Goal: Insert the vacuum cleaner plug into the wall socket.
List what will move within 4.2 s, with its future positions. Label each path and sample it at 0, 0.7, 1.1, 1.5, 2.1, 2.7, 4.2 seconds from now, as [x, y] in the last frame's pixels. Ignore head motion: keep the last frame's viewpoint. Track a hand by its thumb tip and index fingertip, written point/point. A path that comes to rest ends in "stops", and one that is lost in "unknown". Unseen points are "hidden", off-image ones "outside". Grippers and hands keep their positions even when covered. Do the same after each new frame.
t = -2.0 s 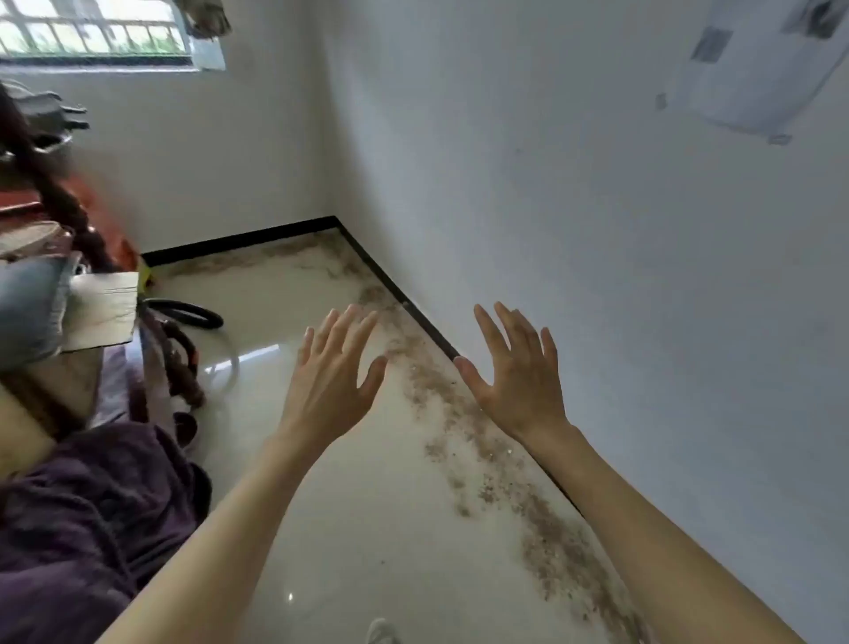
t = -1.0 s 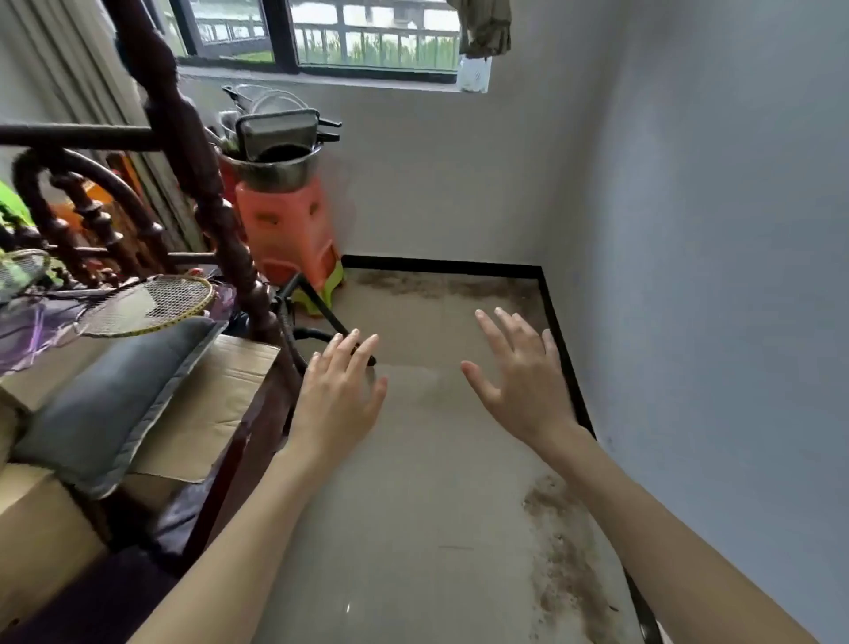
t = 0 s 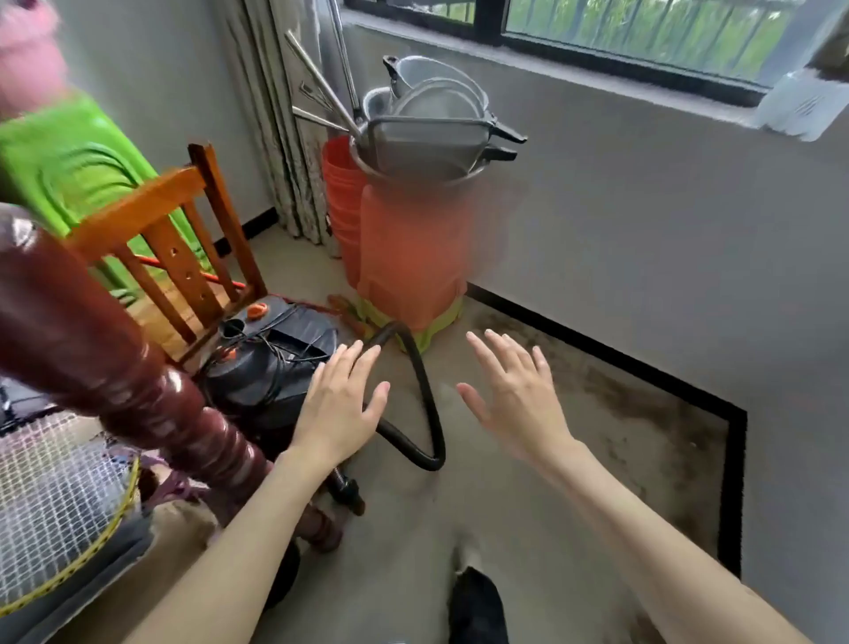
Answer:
black power cord with plug: [276, 353] [276, 353] [276, 353] [260, 343] [288, 303] [280, 299] [300, 188]
left hand: [383, 380]/[373, 341] [337, 321]/[314, 306] [292, 348]/[272, 348] [285, 355]/[278, 367] [287, 306]/[282, 304] [277, 342]/[272, 358] [287, 226]/[291, 221]
right hand: [459, 385]/[472, 334] [389, 276]/[374, 249] [330, 305]/[317, 287] [316, 324]/[303, 308] [295, 296]/[284, 296] [340, 289]/[324, 292] [358, 227]/[352, 221]

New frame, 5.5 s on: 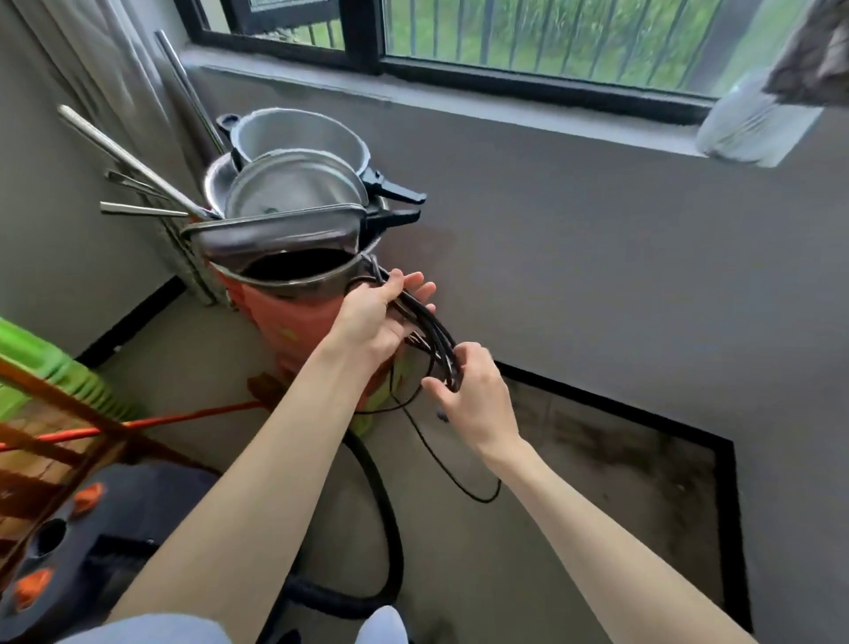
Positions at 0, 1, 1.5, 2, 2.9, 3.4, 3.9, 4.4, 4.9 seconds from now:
black power cord with plug: [427, 325] [417, 325] [471, 361] [585, 395] [808, 590] [744, 553] stops
left hand: [403, 275]/[411, 276] [352, 319]/[359, 330] [485, 336]/[490, 339] [539, 397]/[546, 394] [805, 562]/[804, 558] [818, 592]/[819, 590] [823, 586]/[821, 575] [836, 587]/[830, 576] [837, 591]/[826, 579]
right hand: [425, 377]/[450, 354] [566, 324]/[557, 324] [557, 281]/[547, 280] [721, 450]/[709, 438] outside [830, 595]/[812, 595] outside/[848, 616] outside/[848, 619] outside

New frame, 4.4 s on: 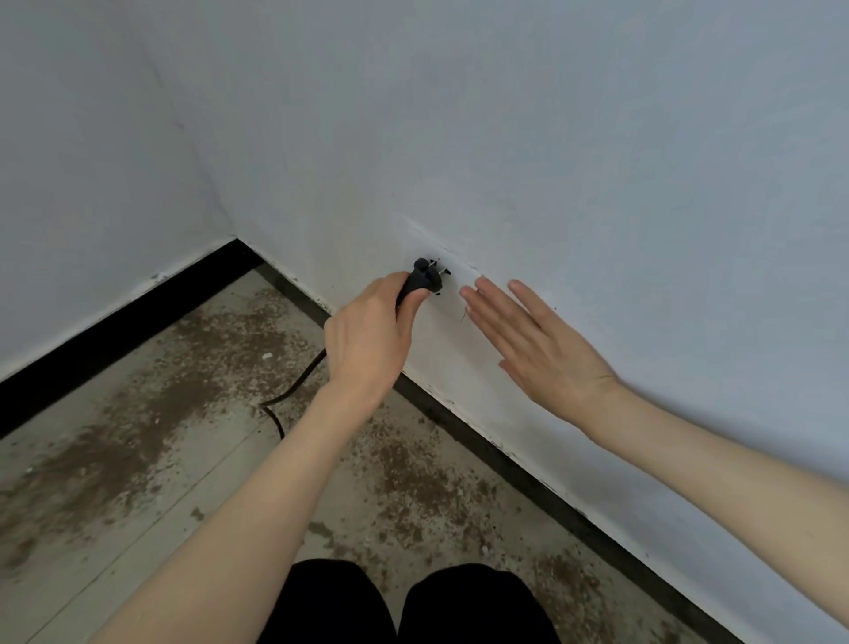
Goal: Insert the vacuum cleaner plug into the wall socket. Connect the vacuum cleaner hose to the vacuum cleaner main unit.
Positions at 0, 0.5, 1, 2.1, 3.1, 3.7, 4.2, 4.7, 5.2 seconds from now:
left hand: [420, 281]/[406, 273] [424, 285]/[407, 283] [430, 282]/[407, 293] [416, 312]/[386, 276] unknown
right hand: [501, 351]/[470, 304] [529, 282]/[509, 195] [554, 256]/[515, 173] [501, 289]/[486, 189] unknown

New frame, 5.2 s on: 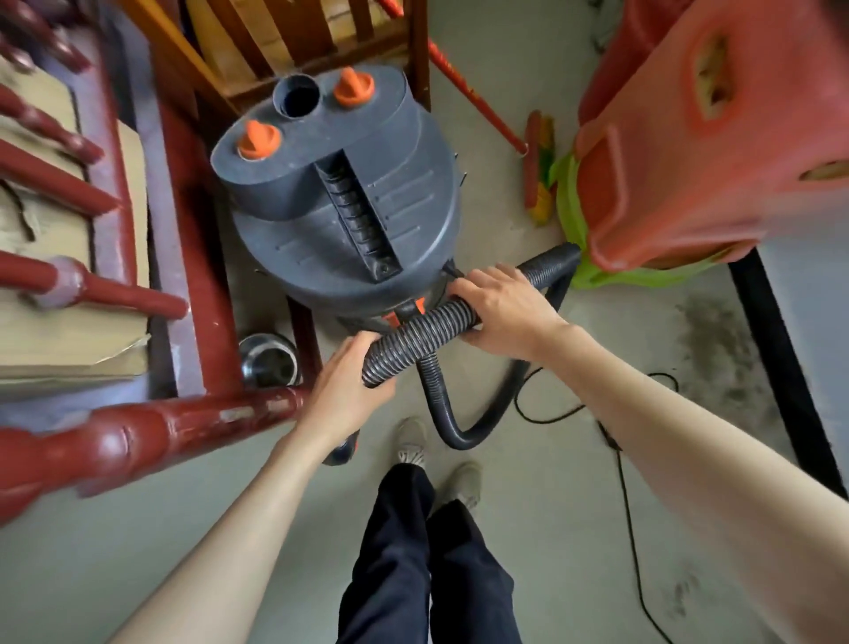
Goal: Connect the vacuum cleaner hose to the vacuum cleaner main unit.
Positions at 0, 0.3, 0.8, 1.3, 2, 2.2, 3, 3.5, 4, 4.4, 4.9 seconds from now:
black vacuum hose with nozzle: [424, 332] [478, 341] [632, 437] [635, 544] [521, 520] [500, 543] [455, 544] [575, 620] outside outside outside
left hand: [393, 374]/[390, 348] [435, 384]/[409, 334] [583, 360]/[576, 397] [639, 509]/[615, 515] [471, 472]/[476, 484] [477, 511]/[478, 523] [390, 505]/[403, 520] [549, 591]/[526, 577] outside [647, 518]/[622, 492] outside
right hand: [454, 330]/[448, 289] [540, 370]/[543, 325] [772, 599]/[809, 550] outside/[733, 626] [602, 635]/[598, 551] [528, 642]/[533, 574] [507, 605]/[490, 547] [626, 542]/[583, 537] [664, 508]/[642, 519] outside outside

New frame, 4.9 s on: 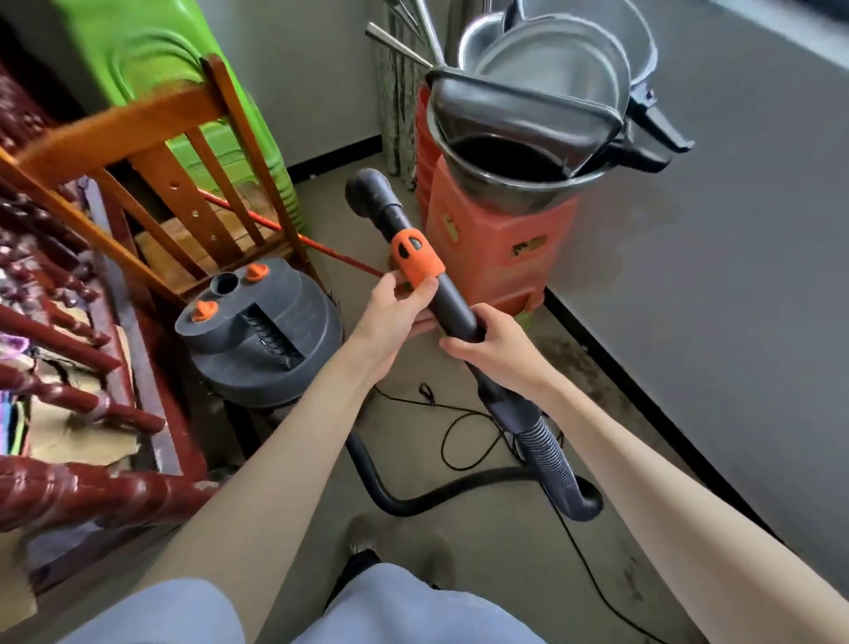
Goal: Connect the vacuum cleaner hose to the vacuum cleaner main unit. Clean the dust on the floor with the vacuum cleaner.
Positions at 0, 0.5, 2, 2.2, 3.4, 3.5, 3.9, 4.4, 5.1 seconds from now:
black vacuum hose with nozzle: [504, 398] [373, 334] [326, 318] [326, 318] [409, 366] [448, 399] [669, 556] [756, 614] [632, 476]
left hand: [430, 280]/[425, 273] [266, 308]/[275, 303] [257, 262]/[250, 276] [254, 264]/[250, 268] [399, 278]/[402, 284] [440, 299]/[442, 304] [661, 416]/[664, 425] [759, 456]/[749, 468] [629, 445]/[626, 450]
right hand: [440, 341]/[458, 330] [344, 295]/[354, 289] [312, 293]/[318, 289] [310, 294]/[317, 289] [390, 328]/[400, 321] [428, 351]/[439, 346] [635, 478]/[652, 479] [717, 511]/[736, 517] [622, 484]/[630, 478]

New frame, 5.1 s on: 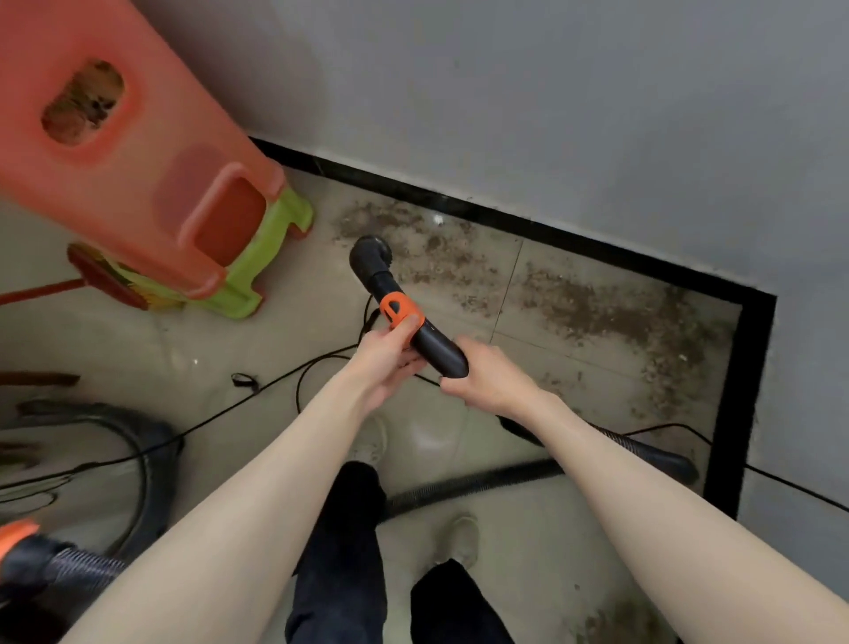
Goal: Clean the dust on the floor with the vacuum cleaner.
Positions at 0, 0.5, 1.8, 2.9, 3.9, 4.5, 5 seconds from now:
black power cord with plug: [325, 359] [325, 359] [325, 359] [384, 377] [390, 390] stops
black vacuum hose with nozzle: [448, 359] [396, 300] [401, 310] [406, 309] [376, 351] [369, 306] [368, 275]
left hand: [421, 318]/[426, 326] [377, 260]/[380, 266] [373, 273]/[381, 279] [378, 354]/[378, 331] [341, 326]/[342, 333] [341, 281]/[348, 289] [344, 253]/[349, 260]
right hand: [441, 380]/[448, 363] [389, 322]/[398, 309] [399, 326]/[410, 312] [399, 320]/[409, 313] [369, 360]/[381, 348] [364, 316]/[380, 308] [362, 284]/[379, 276]

